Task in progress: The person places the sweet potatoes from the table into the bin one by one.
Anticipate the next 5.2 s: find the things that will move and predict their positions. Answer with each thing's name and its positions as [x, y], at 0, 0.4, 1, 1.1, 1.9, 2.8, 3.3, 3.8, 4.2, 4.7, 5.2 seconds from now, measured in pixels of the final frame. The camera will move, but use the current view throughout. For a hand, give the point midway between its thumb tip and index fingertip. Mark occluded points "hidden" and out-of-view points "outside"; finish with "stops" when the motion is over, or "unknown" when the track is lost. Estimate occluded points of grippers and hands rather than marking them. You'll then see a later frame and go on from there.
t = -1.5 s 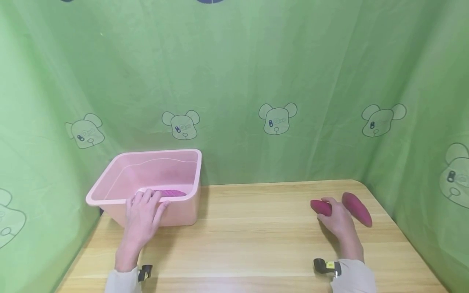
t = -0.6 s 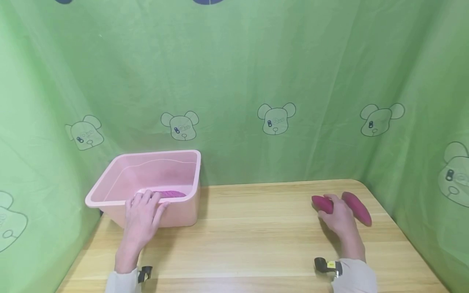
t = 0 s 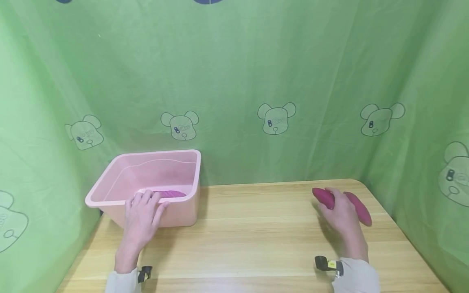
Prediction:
purple-red sweet potato: [325, 198] [327, 195] [327, 192] [327, 191] [323, 188] [318, 187] [315, 187] [313, 185] [311, 185] [307, 184] [302, 185]
right hand: [332, 193] [335, 190] [335, 188] [336, 187] [331, 184] [326, 183] [323, 182] [321, 181] [318, 181] [314, 181] [310, 181]

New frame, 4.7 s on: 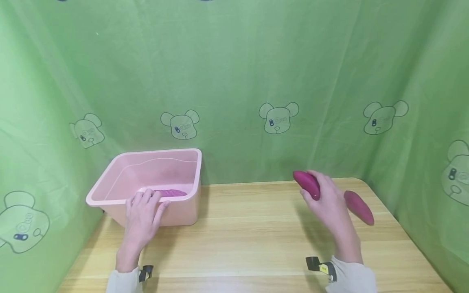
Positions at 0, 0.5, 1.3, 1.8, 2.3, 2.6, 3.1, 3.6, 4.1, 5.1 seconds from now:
purple-red sweet potato: [308, 183] [303, 184] [297, 184] [294, 184] [291, 184] [289, 184] [286, 185] [281, 186] [278, 187] [271, 187]
right hand: [315, 180] [311, 180] [306, 180] [302, 180] [299, 180] [297, 180] [294, 181] [289, 182] [287, 182] [279, 183]

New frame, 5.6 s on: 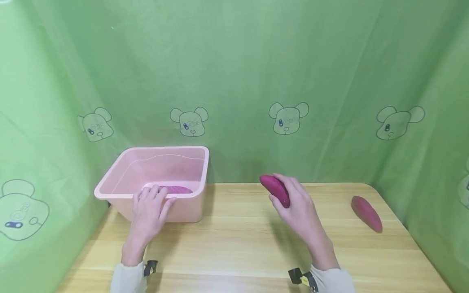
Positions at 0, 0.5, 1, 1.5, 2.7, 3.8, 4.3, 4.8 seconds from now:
purple-red sweet potato: [276, 189] [272, 188] [266, 187] [263, 186] [249, 181] [235, 174] [228, 171] [225, 171]
right hand: [283, 185] [279, 184] [273, 184] [270, 182] [256, 177] [243, 171] [237, 169] [234, 168]

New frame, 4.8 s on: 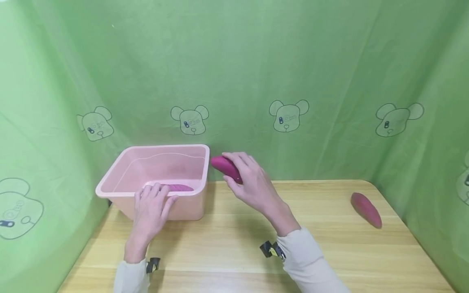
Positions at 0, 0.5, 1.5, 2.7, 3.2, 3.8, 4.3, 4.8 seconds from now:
purple-red sweet potato: [226, 168] [221, 167] [211, 163] [195, 161] [188, 162] [183, 162] stops
right hand: [236, 165] [231, 164] [221, 160] [206, 159] [199, 159] [193, 161] [189, 159] [192, 160]

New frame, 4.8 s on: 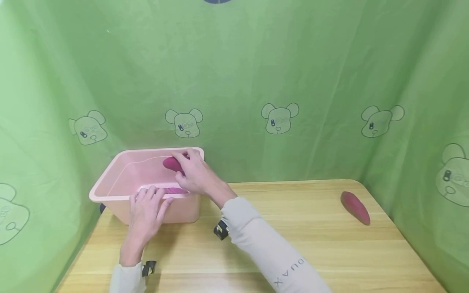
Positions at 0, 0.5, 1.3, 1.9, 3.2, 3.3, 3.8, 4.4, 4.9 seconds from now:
purple-red sweet potato: [174, 165] [174, 169] [177, 181] hidden hidden hidden hidden hidden hidden
right hand: [187, 162] [186, 167] [185, 172] [185, 172] [206, 167] [207, 168] [218, 169] [228, 171] [233, 174]

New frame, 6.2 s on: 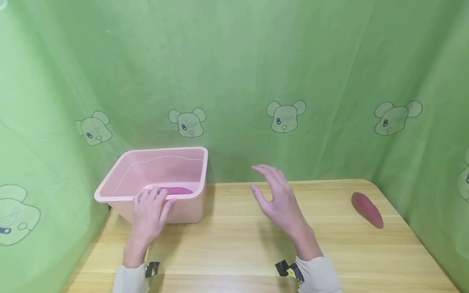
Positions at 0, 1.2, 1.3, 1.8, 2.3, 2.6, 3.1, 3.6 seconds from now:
right hand: [263, 177] [281, 173] [283, 173] [292, 172] [302, 171] [310, 171] [319, 171] [331, 172]

